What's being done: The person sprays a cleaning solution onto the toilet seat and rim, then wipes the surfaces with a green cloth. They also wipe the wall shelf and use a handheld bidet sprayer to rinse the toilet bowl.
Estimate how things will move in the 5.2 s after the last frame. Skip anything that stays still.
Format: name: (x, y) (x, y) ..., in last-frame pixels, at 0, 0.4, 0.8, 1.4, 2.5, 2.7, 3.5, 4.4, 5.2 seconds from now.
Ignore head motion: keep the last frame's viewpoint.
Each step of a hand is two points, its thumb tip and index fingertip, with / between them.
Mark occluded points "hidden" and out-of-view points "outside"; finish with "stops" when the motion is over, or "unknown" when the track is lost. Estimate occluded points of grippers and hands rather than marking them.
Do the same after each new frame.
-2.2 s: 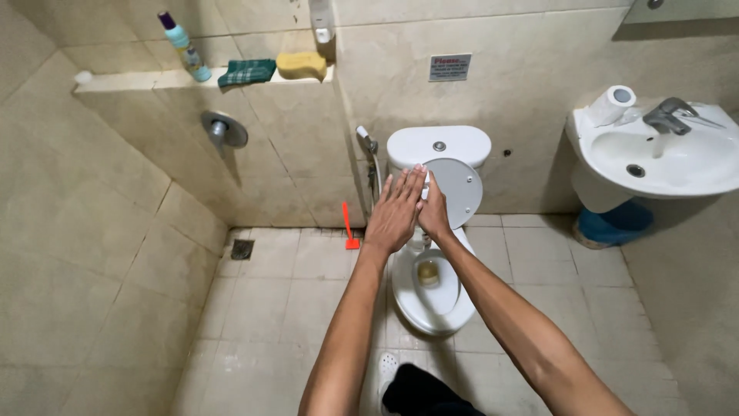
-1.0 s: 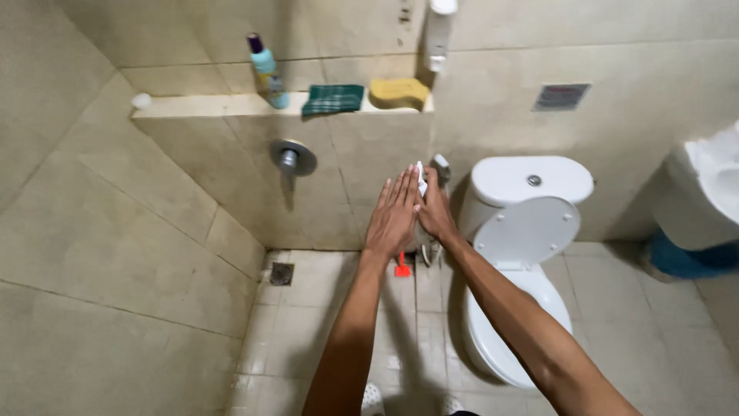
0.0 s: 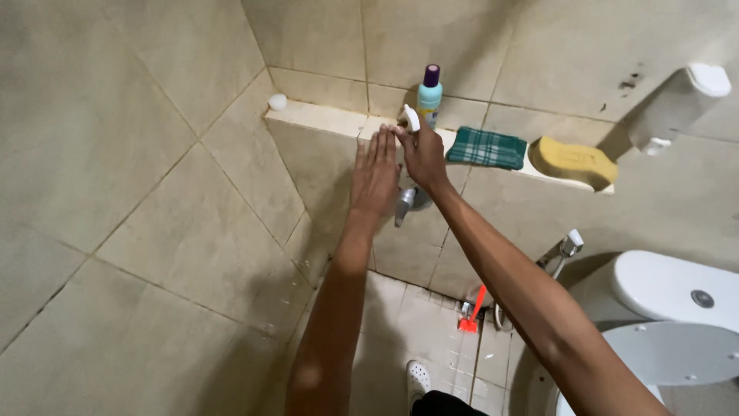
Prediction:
clear spray bottle with white trigger: (411, 150) (388, 108) (377, 102) (384, 113) (379, 131) stops
green plaid cloth: (486, 149) (486, 149) (486, 149) (486, 149) (486, 149) (480, 174) (481, 175) (488, 167) (484, 183)
left hand: (397, 167)/(390, 129) (371, 121)/(360, 87) (365, 105)/(353, 74) (371, 127)/(370, 93) (449, 181)/(458, 154) (455, 187)/(470, 154) (459, 171)/(462, 167) (477, 189)/(483, 159) (466, 191)/(481, 168)
right hand: (396, 127)/(405, 106) (378, 80)/(383, 63) (365, 73)/(370, 56) (366, 91)/(379, 68) (476, 177)/(501, 153) (479, 192)/(507, 158) (504, 182)/(492, 158) (479, 190)/(494, 154) (505, 195)/(504, 168)

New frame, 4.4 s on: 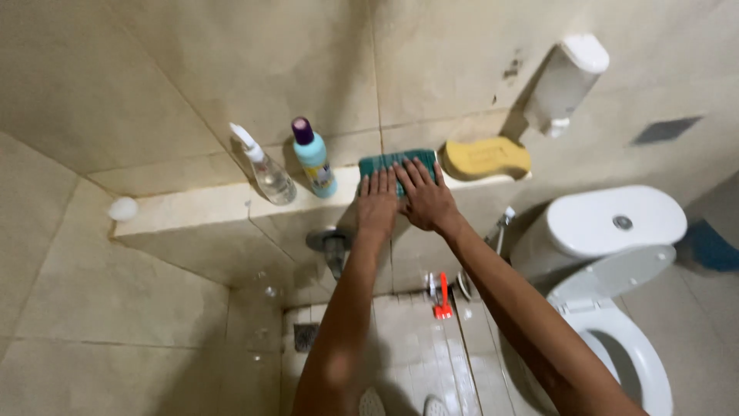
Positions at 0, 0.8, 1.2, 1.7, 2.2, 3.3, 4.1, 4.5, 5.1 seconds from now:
green plaid cloth: (397, 171) (402, 193) (423, 210) (476, 277) (568, 400) outside outside outside outside
left hand: (394, 202)/(389, 168) (384, 211)/(390, 182) (398, 235)/(409, 196) (443, 295)/(455, 259) (530, 410)/(544, 377) outside outside outside outside/(562, 409)
right hand: (396, 208)/(398, 164) (424, 206)/(413, 178) (454, 226)/(436, 196) (517, 306)/(496, 270) outside/(593, 395) outside outside outside outside/(573, 415)

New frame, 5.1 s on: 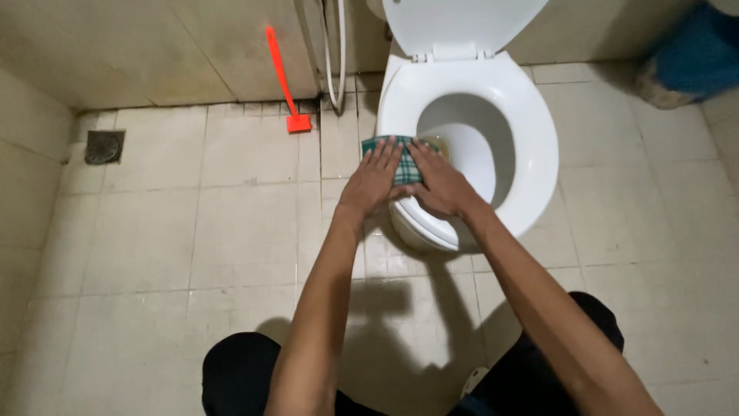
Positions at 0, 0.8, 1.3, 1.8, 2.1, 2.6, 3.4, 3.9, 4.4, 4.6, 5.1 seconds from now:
green plaid cloth: (397, 159) (397, 124) (398, 112) (404, 158) (419, 186) (422, 129) (423, 97) (412, 156) (420, 216) (412, 194) (418, 124)
left hand: (414, 188)/(399, 143) (398, 134)/(392, 112) (397, 120)/(392, 100) (411, 165)/(403, 145) (428, 195)/(416, 171) (427, 136)/(420, 113) (425, 103)/(418, 83) (422, 162)/(413, 141) (430, 228)/(415, 203) (419, 200)/(407, 178) (420, 134)/(413, 109)
right hand: (407, 186)/(411, 143) (399, 136)/(405, 112) (398, 121)/(404, 99) (410, 168)/(414, 146) (425, 196)/(429, 172) (426, 140)/(432, 117) (423, 107)/(430, 84) (419, 164)/(424, 143) (425, 230)/(427, 199) (415, 203)/(421, 176) (417, 135)/(428, 111)

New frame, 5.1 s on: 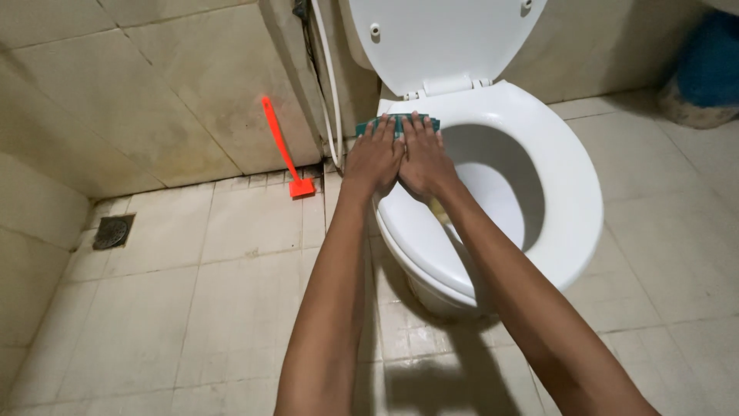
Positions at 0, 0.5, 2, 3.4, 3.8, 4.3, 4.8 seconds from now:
green plaid cloth: (397, 131) (405, 116) (387, 154) (425, 253) (386, 168) (391, 123) (390, 190)
left hand: (401, 139)/(391, 118) (406, 123)/(397, 104) (395, 160)/(381, 138) (449, 264)/(418, 237) (398, 173)/(382, 153) (394, 135)/(385, 117) (404, 196)/(387, 174)
right hand: (397, 139)/(407, 116) (403, 124)/(411, 102) (391, 164)/(395, 139) (447, 270)/(434, 233) (392, 179)/(395, 152) (390, 134)/(397, 109) (403, 199)/(403, 175)

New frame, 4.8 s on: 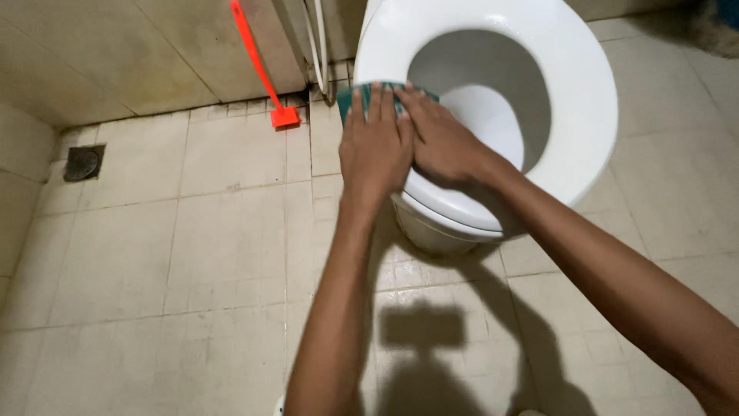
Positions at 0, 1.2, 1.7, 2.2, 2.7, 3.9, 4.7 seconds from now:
green plaid cloth: (388, 106) (406, 22) (391, 69) (426, 189) (390, 146) (388, 149) (395, 157)
left hand: (404, 114)/(386, 88) (410, 30)/(398, 2) (406, 70)/(386, 47) (465, 183)/(429, 160) (407, 154)/(385, 130) (407, 164)/(382, 136) (418, 165)/(392, 139)
right hand: (402, 116)/(404, 90) (406, 34)/(413, 2) (394, 81)/(400, 47) (453, 200)/(449, 161) (406, 166)/(408, 130) (403, 172)/(399, 132) (409, 181)/(413, 136)

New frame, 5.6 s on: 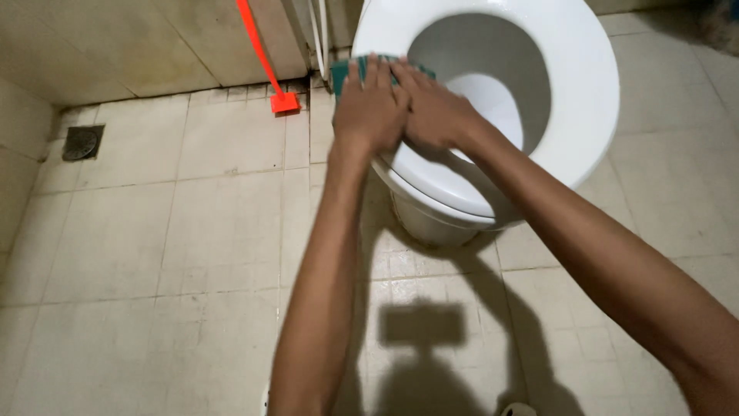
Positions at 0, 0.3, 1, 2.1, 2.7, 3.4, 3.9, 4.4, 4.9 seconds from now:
green plaid cloth: (382, 80) (416, 158) (403, 170) (381, 23) outside outside outside outside outside
left hand: (399, 84)/(382, 58) (448, 162)/(417, 133) (427, 182)/(400, 153) (396, 27)/(382, 3) (496, 8)/outside (486, 6)/outside (442, 4)/outside outside (518, 11)/outside
right hand: (383, 108)/(393, 64) (436, 181)/(435, 132) (422, 207)/(416, 151) (387, 30)/(392, 1) (490, 17)/outside (488, 7)/outside outside outside (519, 7)/outside

